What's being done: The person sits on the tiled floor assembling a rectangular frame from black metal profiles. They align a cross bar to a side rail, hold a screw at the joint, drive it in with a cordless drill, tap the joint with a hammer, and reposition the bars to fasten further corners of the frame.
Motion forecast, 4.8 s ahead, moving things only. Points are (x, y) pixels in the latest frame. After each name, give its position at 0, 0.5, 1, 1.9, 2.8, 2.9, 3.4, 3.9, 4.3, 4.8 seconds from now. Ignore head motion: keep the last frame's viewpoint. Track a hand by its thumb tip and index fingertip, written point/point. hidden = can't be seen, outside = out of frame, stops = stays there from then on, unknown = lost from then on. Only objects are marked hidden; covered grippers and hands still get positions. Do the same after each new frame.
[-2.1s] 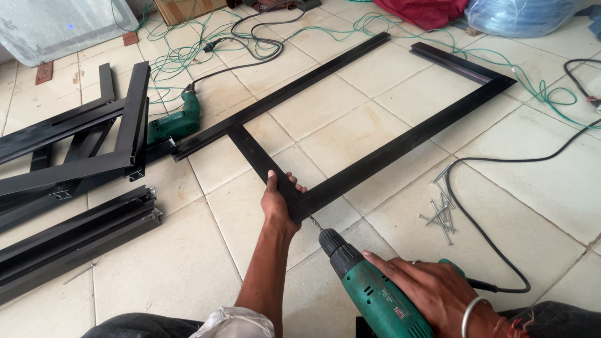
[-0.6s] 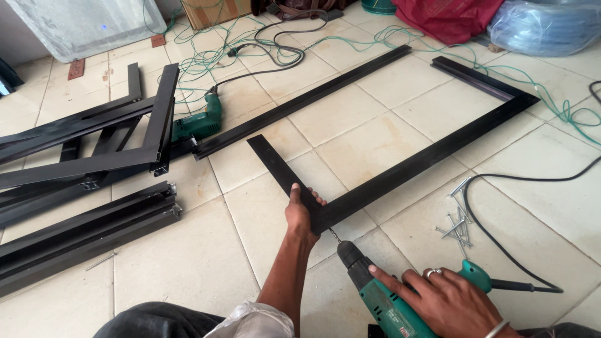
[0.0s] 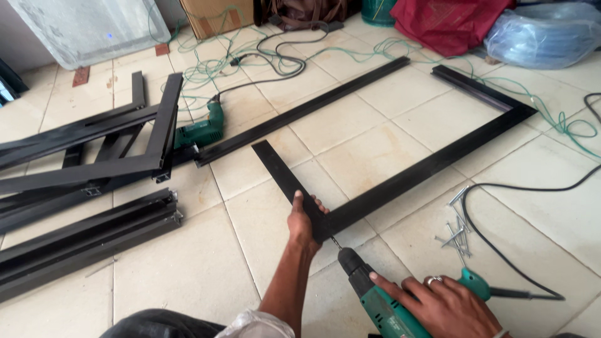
U-shaped black metal frame: (432, 165) (433, 164) (436, 162) (438, 162) (448, 156) (446, 155) (439, 154) (443, 154) stops
green drill with black chuck: (387, 310) (388, 308) (391, 307) (392, 300) (401, 312) (404, 310) (384, 313) (388, 311) stops
left hand: (298, 191)/(314, 198) (299, 191)/(315, 198) (299, 189)/(316, 196) (301, 186)/(320, 194) (298, 177)/(317, 186) (298, 176)/(317, 186) (291, 171)/(310, 181) (295, 173)/(315, 182) stops
right hand: (399, 323)/(379, 269) (403, 318)/(379, 270) (400, 321)/(380, 268) (419, 308)/(396, 282) (420, 311)/(396, 264) (423, 311)/(397, 263) (408, 322)/(383, 275) (401, 319)/(385, 267) (404, 313)/(387, 263) (406, 316)/(386, 267)

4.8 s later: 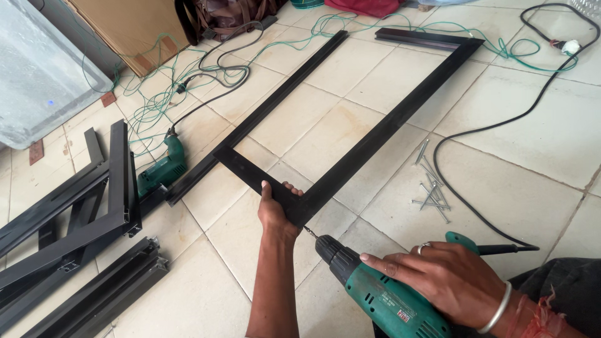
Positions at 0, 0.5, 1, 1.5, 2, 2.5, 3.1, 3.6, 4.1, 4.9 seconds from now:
U-shaped black metal frame: (398, 116) (399, 116) (400, 116) (398, 118) (399, 119) (395, 126) (397, 136) (399, 139) (395, 139) (391, 139)
green drill with black chuck: (381, 293) (382, 293) (385, 288) (381, 286) (383, 289) (404, 306) (536, 204) (531, 193) stops
hammer with steel handle: hidden hidden hidden hidden hidden outside outside hidden hidden (308, 237)
left hand: (263, 182)/(284, 185) (263, 183)/(285, 186) (267, 185)/(287, 187) (268, 186)/(287, 190) (268, 188)/(287, 191) (274, 190)/(294, 193) (297, 201)/(294, 227) (287, 210)/(280, 226) (314, 193)/(307, 199) (318, 196)/(307, 209)
right hand: (399, 290)/(366, 250) (401, 288)/(365, 247) (401, 297)/(365, 235) (395, 298)/(362, 237) (396, 294)/(362, 249) (431, 298)/(394, 269) (570, 206)/(537, 165) unknown

